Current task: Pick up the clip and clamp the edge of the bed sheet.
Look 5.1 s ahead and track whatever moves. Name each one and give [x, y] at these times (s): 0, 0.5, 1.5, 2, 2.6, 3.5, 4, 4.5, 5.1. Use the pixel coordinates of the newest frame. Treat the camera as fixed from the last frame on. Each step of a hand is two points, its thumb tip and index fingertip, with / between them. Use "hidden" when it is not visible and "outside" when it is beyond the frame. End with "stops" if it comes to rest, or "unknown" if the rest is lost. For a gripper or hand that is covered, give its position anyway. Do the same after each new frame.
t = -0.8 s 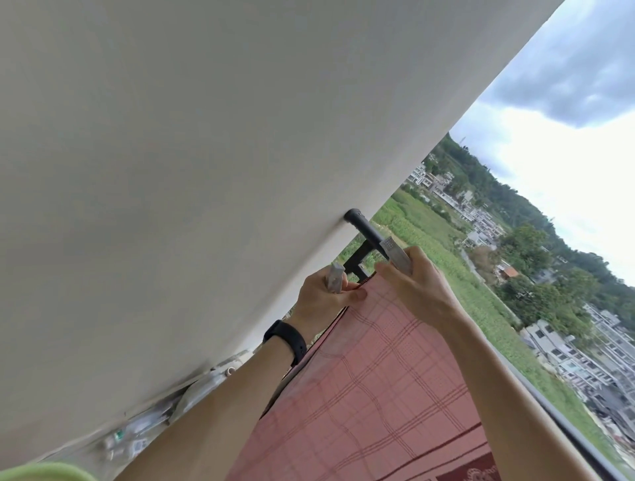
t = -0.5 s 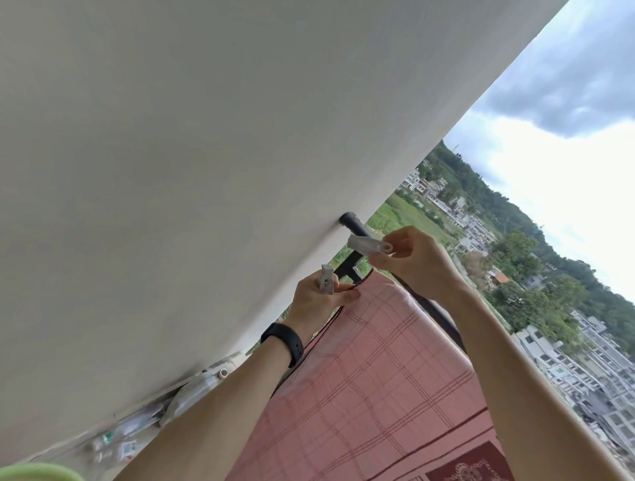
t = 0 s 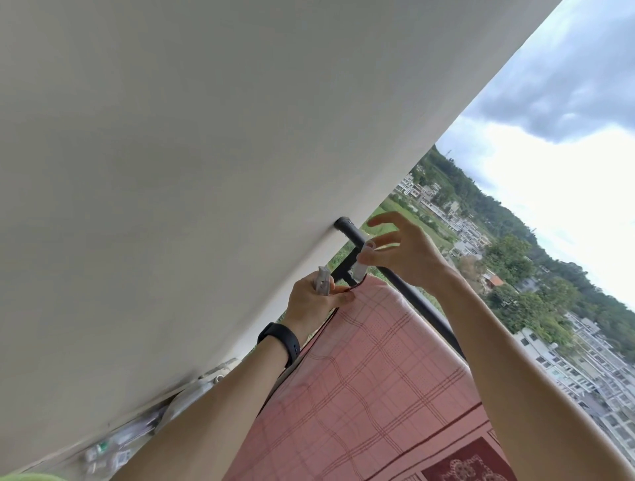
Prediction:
grey plastic clip: [362, 262] [364, 284] [366, 230] [366, 230] hidden hidden hidden hidden hidden
grey plastic clip: [322, 281] [334, 282] [282, 369] hidden hidden hidden [206, 347] [192, 361] [221, 351]
pink plaid bed sheet: [369, 397] [373, 382] [372, 359] [372, 359] [382, 396] [377, 383] [368, 370] [375, 374] [352, 387]
left hand: [355, 298]/[331, 295] [364, 300]/[340, 296] [284, 366]/[275, 355] [241, 327]/[253, 323] [273, 349]/[277, 356] [259, 336]/[261, 340] [268, 339]/[266, 342] [258, 341]/[261, 346] [226, 347]/[223, 343]
right hand: [357, 258]/[363, 229] [350, 277]/[345, 263] [296, 371]/[294, 367] [279, 357]/[286, 357] [286, 362]/[284, 368] [261, 340]/[258, 352] [264, 343]/[258, 332] [271, 348]/[267, 343] [264, 352]/[260, 354]

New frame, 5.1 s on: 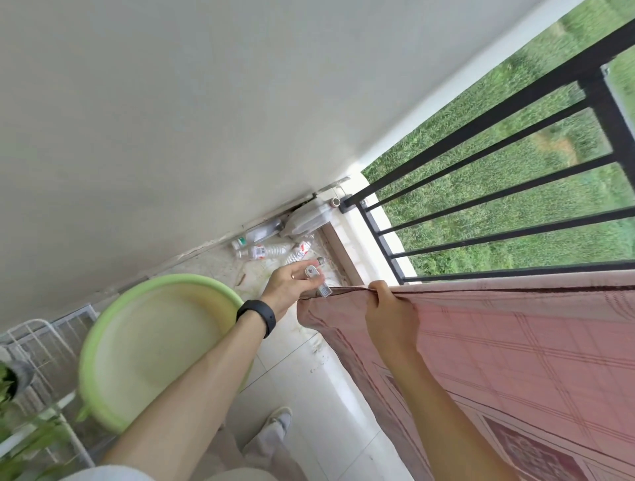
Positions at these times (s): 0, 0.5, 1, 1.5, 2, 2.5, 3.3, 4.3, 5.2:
grey plastic clip: [317, 281] [294, 317] [281, 288] [275, 286] [277, 287] [289, 291] [288, 301] [311, 291] [317, 286]
pink plaid bed sheet: [501, 372] [478, 364] [475, 371] [447, 360] [426, 360] [426, 363] [417, 360] [418, 363] [424, 369]
left hand: [324, 280]/[320, 266] [304, 291]/[306, 297] [331, 285]/[334, 289] [329, 288]/[332, 289] [279, 277]/[284, 280] [288, 290]/[286, 282] [290, 303]/[286, 294] [310, 288]/[313, 282] [312, 288]/[323, 273]
right hand: [376, 293]/[369, 291] [360, 295]/[353, 292] [355, 296]/[352, 291] [336, 299]/[334, 295] [335, 296]/[330, 293] [332, 296]/[329, 295] [328, 296]/[324, 293] [327, 296]/[323, 293] [322, 311]/[320, 302]

